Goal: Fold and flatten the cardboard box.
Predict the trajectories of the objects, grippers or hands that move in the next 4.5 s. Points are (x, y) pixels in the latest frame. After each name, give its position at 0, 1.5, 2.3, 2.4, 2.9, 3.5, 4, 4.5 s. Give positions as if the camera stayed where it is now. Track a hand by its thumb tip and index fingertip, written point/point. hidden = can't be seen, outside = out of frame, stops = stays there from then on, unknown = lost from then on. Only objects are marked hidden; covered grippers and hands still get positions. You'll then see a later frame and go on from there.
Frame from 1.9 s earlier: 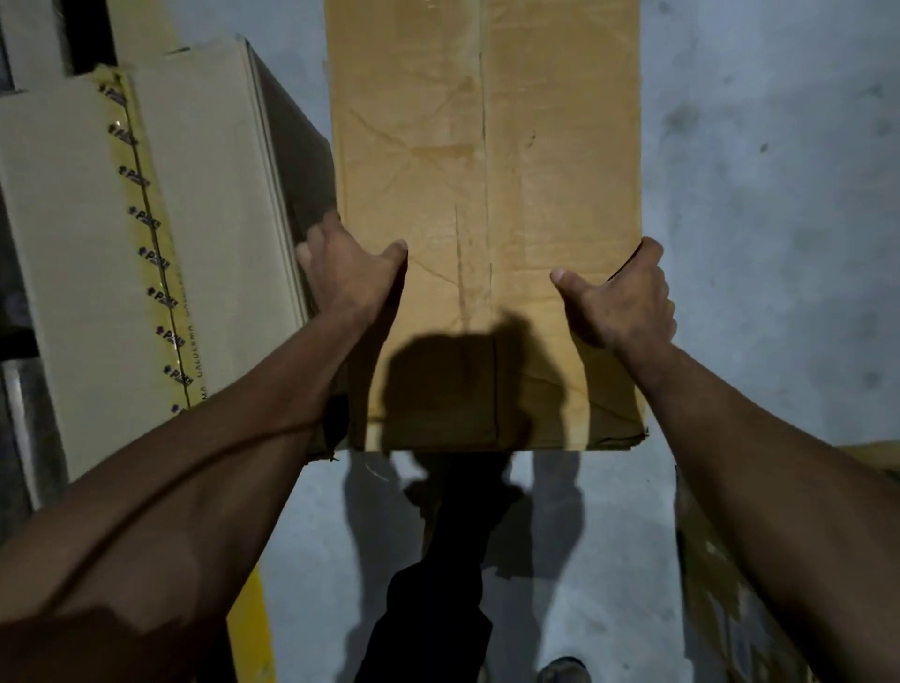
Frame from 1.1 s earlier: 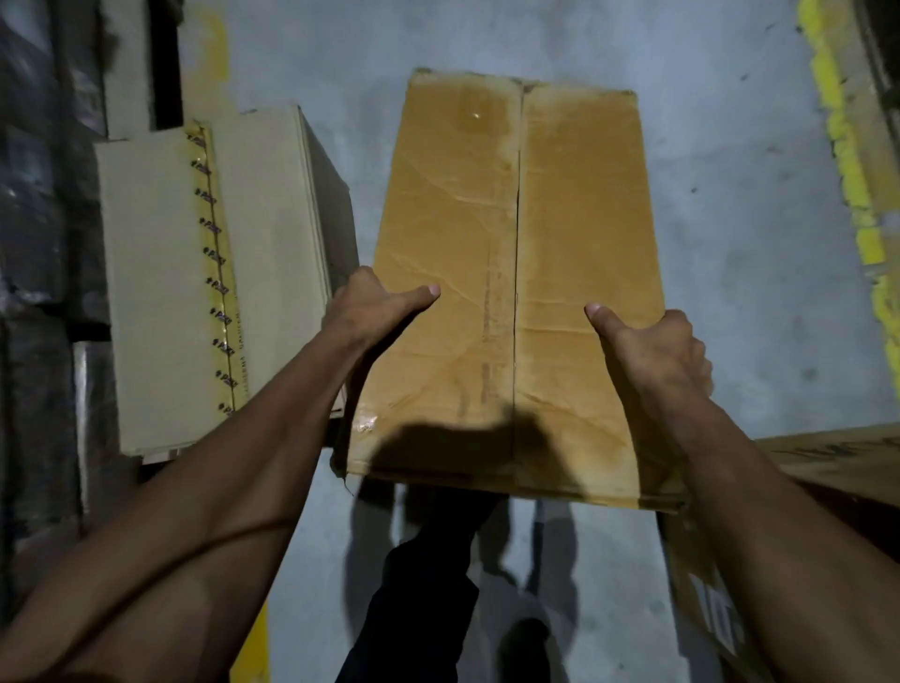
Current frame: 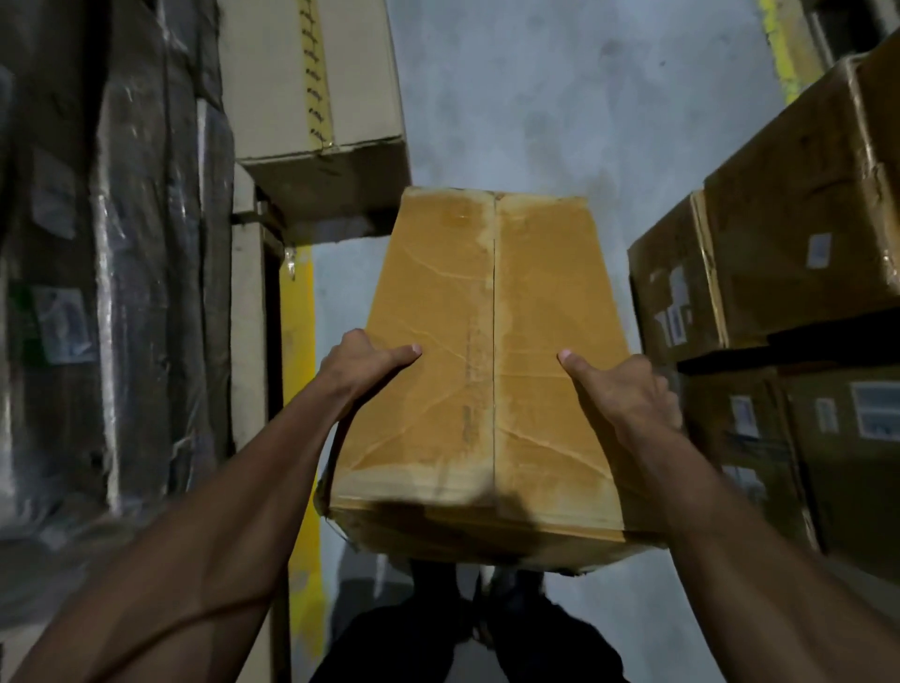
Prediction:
brown cardboard box: (494, 366) (451, 452) (450, 471) (449, 469) (444, 542) outside outside outside
left hand: (426, 343)/(378, 354) (380, 481)/(350, 473) (405, 593)/(364, 528) (401, 591)/(362, 528) (388, 606)/(354, 541) outside/(303, 661) outside/(252, 575) outside
right hand: (566, 346)/(624, 372) (504, 493)/(553, 473) (484, 602)/(534, 536) (486, 603)/(534, 537) (487, 635)/(537, 581) outside/(617, 675) (548, 655)/(628, 579) outside/(618, 677)

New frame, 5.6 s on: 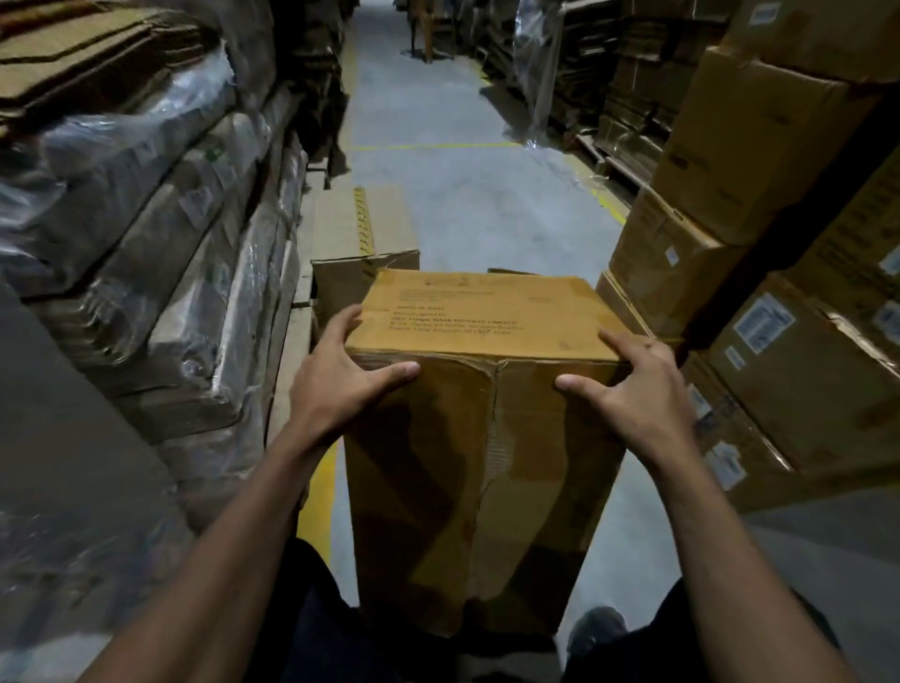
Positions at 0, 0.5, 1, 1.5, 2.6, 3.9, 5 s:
brown cardboard box: (485, 444) (495, 432) (487, 402) (475, 430) (471, 437) (470, 440) (495, 446)
left hand: (424, 367)/(363, 303) (420, 436)/(387, 437) (411, 388)/(364, 406) (407, 390)/(371, 409) (487, 445)/(465, 439) (384, 480)/(376, 490) (386, 482)/(373, 489)
right hand: (555, 373)/(601, 321) (565, 448)/(585, 461) (549, 415)/(576, 429) (542, 411)/(564, 414) (503, 446)/(542, 418) (466, 448)/(502, 418) (597, 457)/(635, 440)

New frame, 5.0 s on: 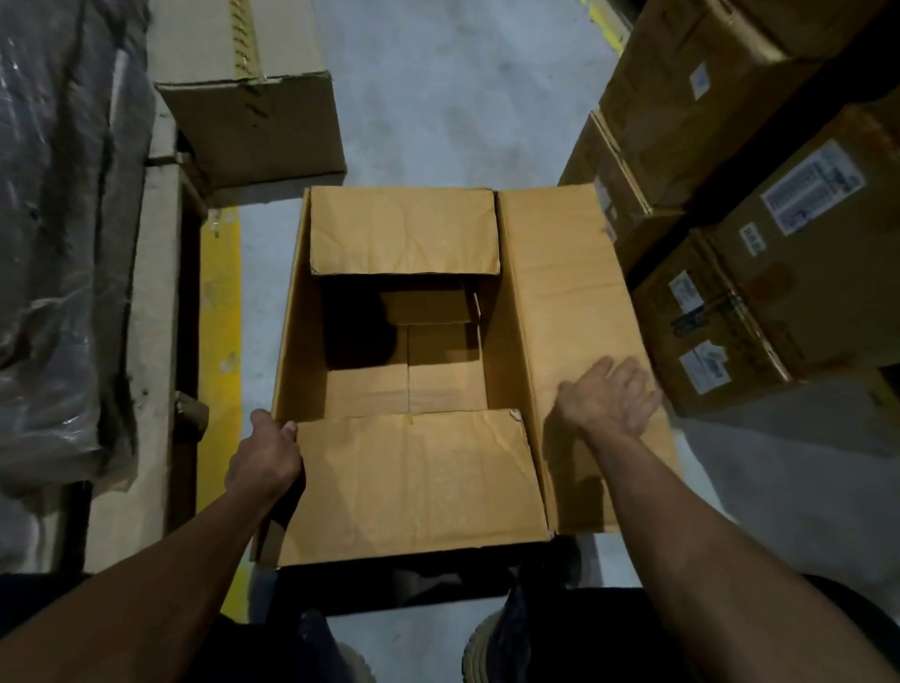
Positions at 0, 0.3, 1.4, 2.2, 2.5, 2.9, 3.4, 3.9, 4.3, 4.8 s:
brown cardboard box: (436, 369) (421, 374) (400, 319) (402, 359) (400, 335) (387, 390) (398, 390) (405, 362) (395, 347) (396, 300)
left hand: (289, 422)/(271, 432) (289, 419)/(274, 433) (387, 366)/(378, 355) (417, 530)/(392, 500) (411, 511)/(391, 500) (388, 583)/(366, 563) (406, 383)/(397, 414) (383, 253)/(380, 279) (389, 231)/(385, 233) (407, 197)/(389, 155)
right hand: (568, 381)/(619, 356) (513, 392)/(553, 390) (527, 348)/(512, 363) (524, 402)/(526, 387) (522, 402)/(529, 391) (511, 457)/(523, 446) (495, 384)/(522, 372) (491, 291)/(509, 285) stops

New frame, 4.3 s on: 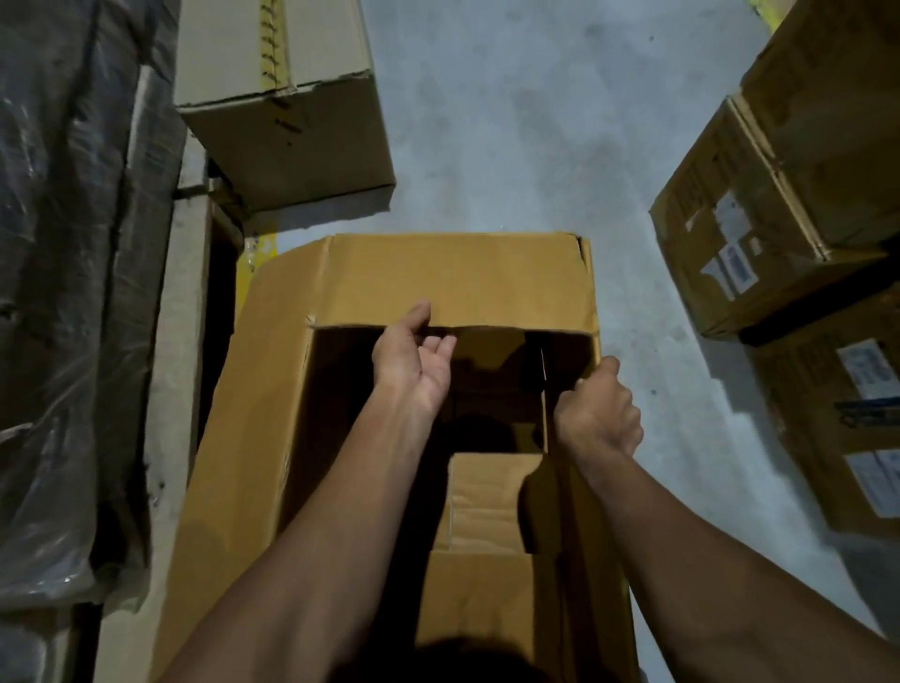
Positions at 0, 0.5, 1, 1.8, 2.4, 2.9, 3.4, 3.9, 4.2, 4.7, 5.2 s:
brown cardboard box: (443, 465) (447, 392) (452, 427) (439, 463) (442, 475) (445, 519) (456, 578) (524, 613) (484, 507) (474, 469) (471, 465)
left hand: (438, 307)/(433, 304) (464, 249)/(441, 191) (447, 255)/(451, 231) (342, 475)/(308, 407) (308, 493)/(295, 472) (284, 515)/(273, 523) (208, 576)/(200, 567) (214, 590)/(171, 510) outside/(505, 623) outside/(535, 608) (557, 674)/(519, 621)
right hand: (581, 387)/(601, 373) (580, 386)/(597, 371) (579, 385)/(600, 367) (594, 496)/(614, 475) (594, 504)/(620, 483) (650, 558)/(658, 529) (769, 667)/(764, 615) (872, 673)/(888, 668) (850, 638)/(855, 627) (818, 594)/(811, 522) (812, 583)/(823, 498)

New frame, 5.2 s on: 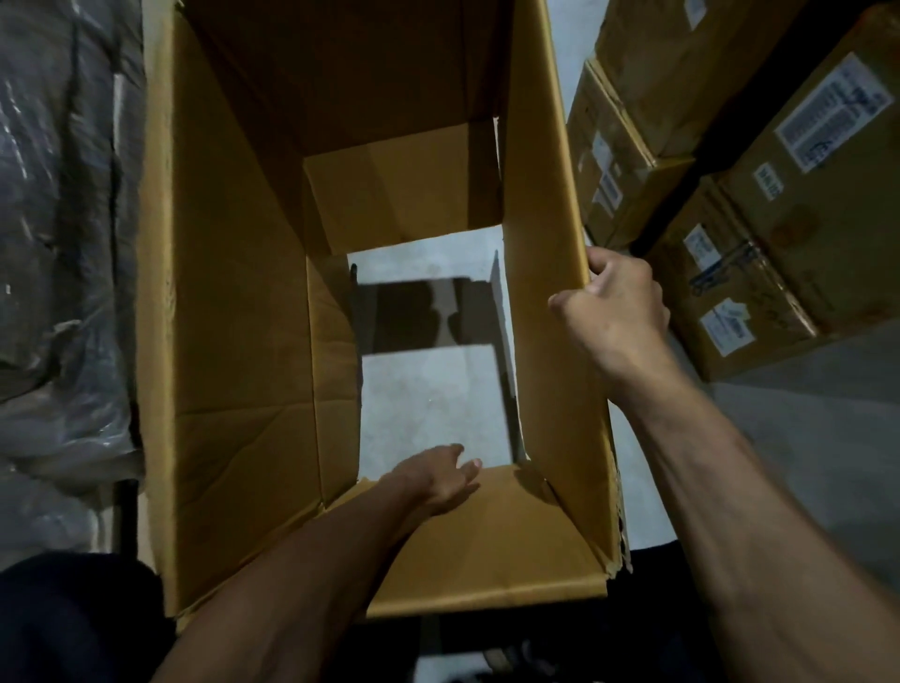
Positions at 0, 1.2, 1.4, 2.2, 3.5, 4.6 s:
brown cardboard box: (394, 296) (448, 251) (461, 265) (393, 252) hidden outside
left hand: (479, 457)/(458, 445) (320, 379)/(305, 306) (387, 421)/(365, 340) (412, 420)/(381, 376) unknown
right hand: (560, 285)/(567, 244) (553, 129)/(556, 115) (534, 117)/(545, 93) (441, 177)/(452, 158) outside/(792, 145) outside

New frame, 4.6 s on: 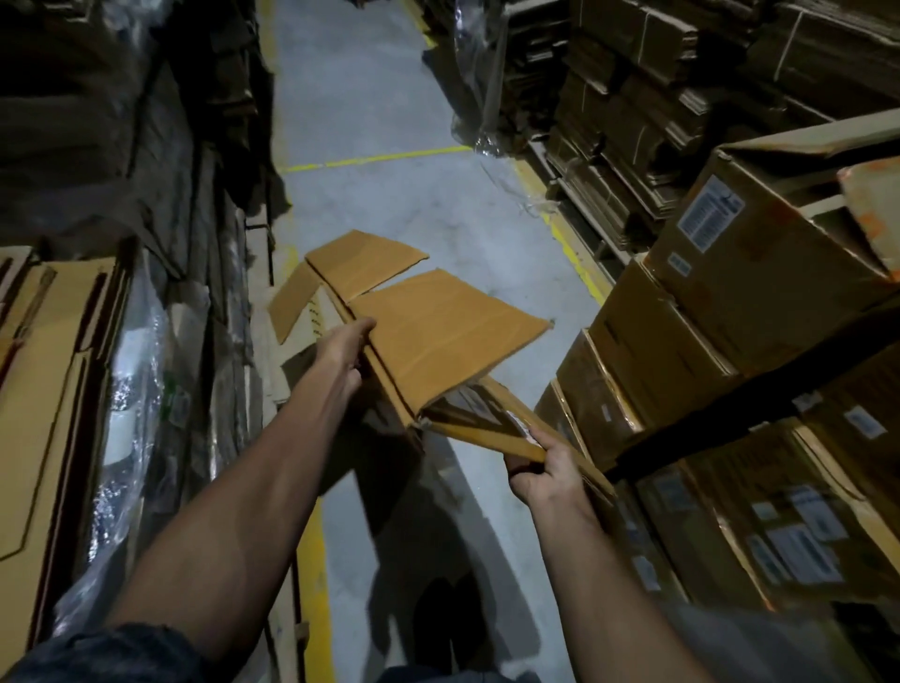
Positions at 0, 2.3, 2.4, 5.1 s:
brown cardboard box: (422, 352) hidden (438, 493) outside

